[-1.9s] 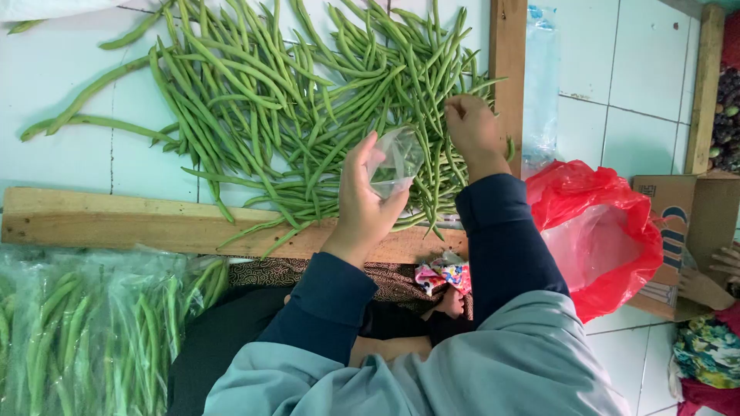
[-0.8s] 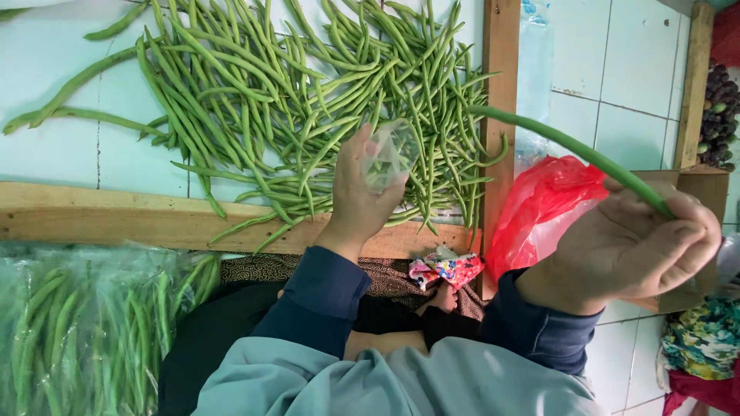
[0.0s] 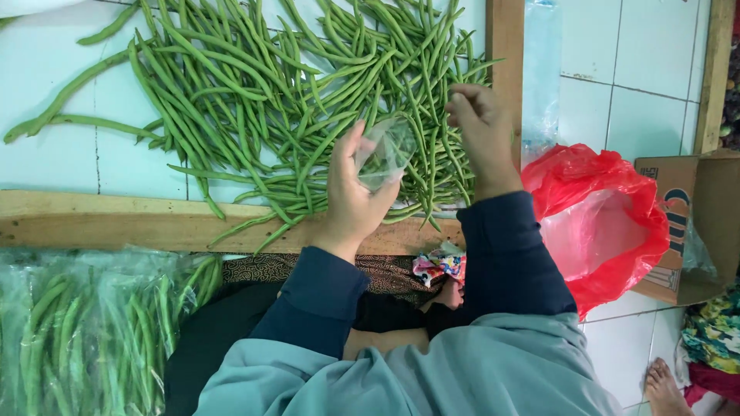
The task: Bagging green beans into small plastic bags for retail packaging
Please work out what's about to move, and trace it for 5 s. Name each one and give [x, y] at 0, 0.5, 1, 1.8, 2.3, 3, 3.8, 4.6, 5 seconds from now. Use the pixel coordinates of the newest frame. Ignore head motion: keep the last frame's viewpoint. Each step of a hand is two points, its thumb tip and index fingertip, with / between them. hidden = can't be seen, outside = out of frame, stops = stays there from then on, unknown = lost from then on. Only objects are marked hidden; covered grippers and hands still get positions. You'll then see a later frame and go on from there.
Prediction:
small clear plastic bag: [386, 153] [390, 151] [388, 151] [395, 153] [395, 153] [396, 161] [397, 171] [402, 177] [401, 203]
small bunch of green beans: hidden hidden hidden [398, 67] [458, 82] [514, 159] [435, 164] [423, 187] [412, 217]
left hand: [396, 170]/[360, 126] [398, 170]/[362, 122] [398, 170]/[361, 123] [407, 172]/[374, 125] [407, 171]/[374, 125] [410, 176]/[377, 133] [420, 190]/[386, 138] [423, 205]/[418, 179] [390, 212]/[398, 209]
right hand: [458, 96]/[456, 87] [426, 109]/[428, 107] [431, 83]/[435, 88] [401, 75]/[411, 62] [458, 73]/[461, 70] [557, 171]/[561, 168] [448, 170]/[456, 141] [432, 175]/[427, 174] [431, 210]/[424, 212]

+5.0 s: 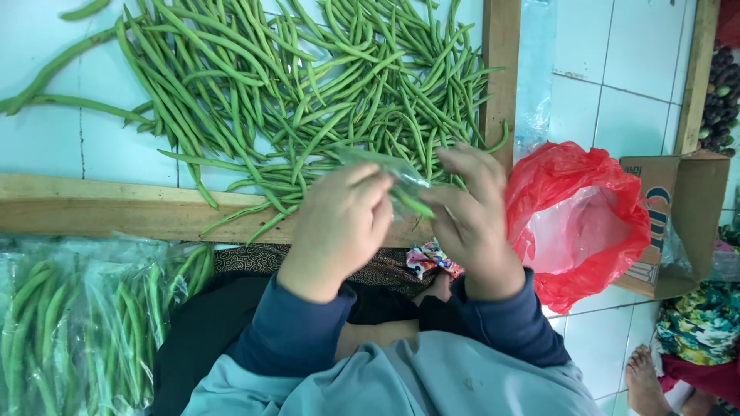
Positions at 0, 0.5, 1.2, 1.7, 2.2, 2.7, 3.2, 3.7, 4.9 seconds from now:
small clear plastic bag: [399, 185] [401, 202] [414, 211] [411, 213] [400, 203] [407, 213] [414, 225] [420, 226] [400, 263]
small bunch of green beans: [409, 200] [393, 206] [412, 228] [410, 223] [398, 215] [406, 228] [412, 247] [417, 250] hidden
green bean: hidden hidden hidden [422, 98] [575, 276] hidden hidden hidden hidden
left hand: [387, 194]/[395, 191] [373, 202]/[392, 191] [387, 209]/[427, 194] [385, 204]/[421, 184] [371, 204]/[404, 180] [378, 205]/[419, 184] [392, 210]/[429, 195] [394, 213]/[435, 196] [375, 257]/[400, 234]
right hand: [428, 193]/[421, 194] [420, 210]/[421, 201] [401, 55]/[394, 30] [447, 107]/[452, 93] [724, 333]/[668, 309] [505, 229]/[478, 180] [408, 53]/[411, 42] [386, 86]/[396, 58] [439, 225]/[439, 216]

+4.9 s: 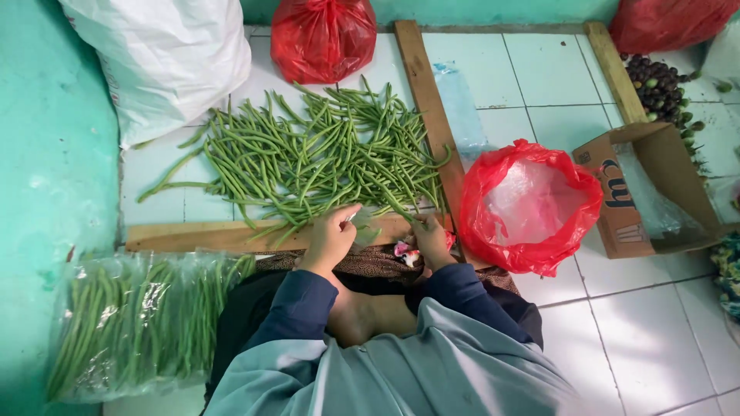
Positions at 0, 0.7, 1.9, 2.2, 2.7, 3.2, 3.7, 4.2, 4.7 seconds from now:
small clear plastic bag: [367, 226] [363, 242] [365, 246] [374, 223] [385, 230] [384, 235] [399, 256] [398, 232] [394, 242]
small bunch of green beans: [399, 207] [458, 222] hidden hidden hidden hidden hidden hidden hidden
left hand: [347, 224]/[360, 205] [350, 236]/[362, 212] [352, 234]/[367, 214] [361, 214]/[375, 193] [365, 223]/[379, 214] [375, 272]/[364, 220] [399, 288]/[394, 269] [380, 256]/[380, 247] [381, 266]/[378, 249]
right hand: [414, 221]/[416, 217] [487, 243]/[492, 233] [381, 261]/[378, 247] [388, 229]/[387, 227] [403, 230]/[408, 228] [400, 252]/[398, 248] [420, 237]/[422, 233] [383, 263]/[383, 250] [385, 263]/[390, 247]

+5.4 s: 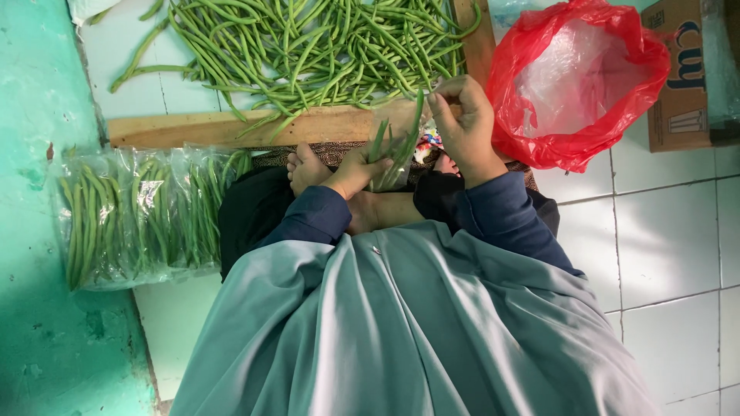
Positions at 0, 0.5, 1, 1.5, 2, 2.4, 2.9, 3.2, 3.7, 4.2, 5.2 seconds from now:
small clear plastic bag: [395, 144] [389, 159] [385, 131] [383, 130] [389, 130] [392, 130] [393, 133] [391, 134] [396, 133] [395, 142] [396, 156]
left hand: [392, 162]/[394, 142] [392, 166]/[393, 165] [394, 151]/[392, 144] [388, 151]/[385, 147] [382, 151]/[380, 151] [384, 150]/[382, 149] [382, 154]/[381, 148] [381, 152]/[380, 149] [383, 145]/[383, 149] [383, 150]/[380, 152] [385, 155]/[388, 143]
right hand: [433, 93]/[438, 98] [376, 115]/[395, 122] [420, 126]/[422, 113] [394, 152]/[400, 148] [394, 149]/[400, 144] [397, 149]/[403, 142] [394, 151]/[402, 144] [395, 151]/[401, 144] [396, 150]/[402, 140] [391, 153]/[401, 143] [392, 158]/[402, 147]

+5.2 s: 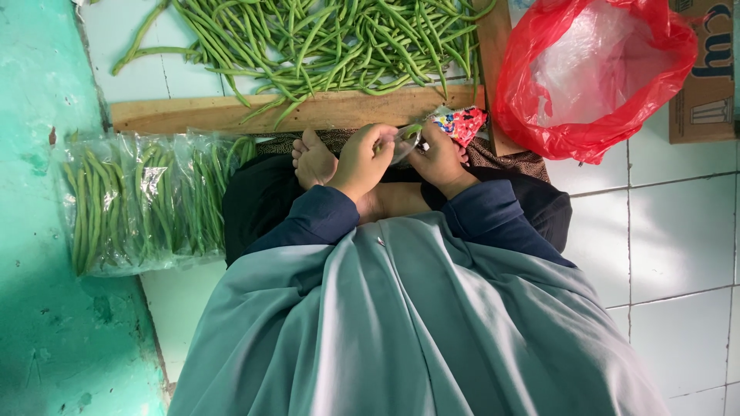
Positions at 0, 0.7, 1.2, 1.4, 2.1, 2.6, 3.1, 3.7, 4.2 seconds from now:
small clear plastic bag: [404, 143] [404, 148] [400, 148] [398, 150] [410, 133] [412, 138] [408, 157] [389, 157] [384, 154]
green bean: hidden hidden hidden hidden hidden [433, 15] [485, 30] [414, 169] hidden
left hand: [392, 142]/[396, 130] [388, 140]/[396, 126] [383, 136]/[390, 138] [381, 141]/[386, 146] [393, 137]/[407, 129] [393, 143]/[410, 136] [391, 152]/[406, 145] [373, 150]/[388, 134] [363, 147]/[375, 136]
right hand: [399, 146]/[410, 134] [403, 161]/[408, 153] [397, 160]/[408, 154] [395, 160]/[408, 152] [461, 18]/[467, 16] [460, 33]/[464, 29] [536, 61]/[533, 56] [444, 176]/[436, 171] [416, 152]/[419, 144]

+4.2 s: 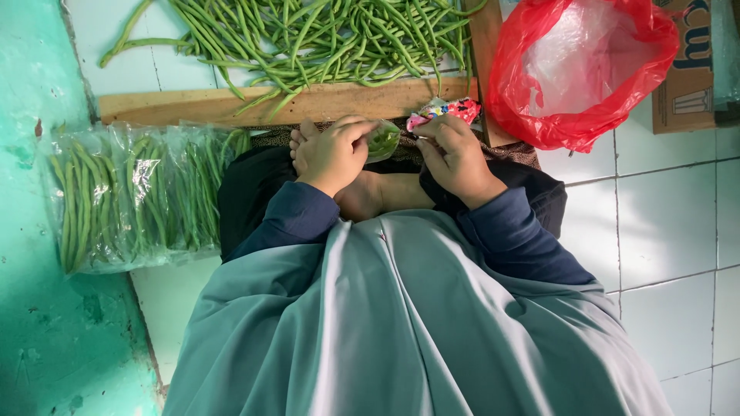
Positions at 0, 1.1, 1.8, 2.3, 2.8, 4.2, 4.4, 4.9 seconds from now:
small clear plastic bag: [383, 141] [410, 141] [411, 141] [392, 102] [385, 112] [390, 117] [391, 124] [394, 118]
left hand: [361, 135]/[373, 123] [388, 124]/[412, 113] [395, 179]/[396, 143] [397, 140]/[393, 129] [394, 123]/[391, 121] [397, 137]/[394, 129] [389, 142]/[386, 134] [395, 129]/[394, 120]
right hand: [415, 138]/[418, 129] [420, 146]/[423, 147] [414, 172]/[418, 160] [407, 130]/[427, 96] [391, 145]/[400, 133] [403, 134]/[410, 125] [400, 134]/[407, 123] [402, 126]/[407, 119]

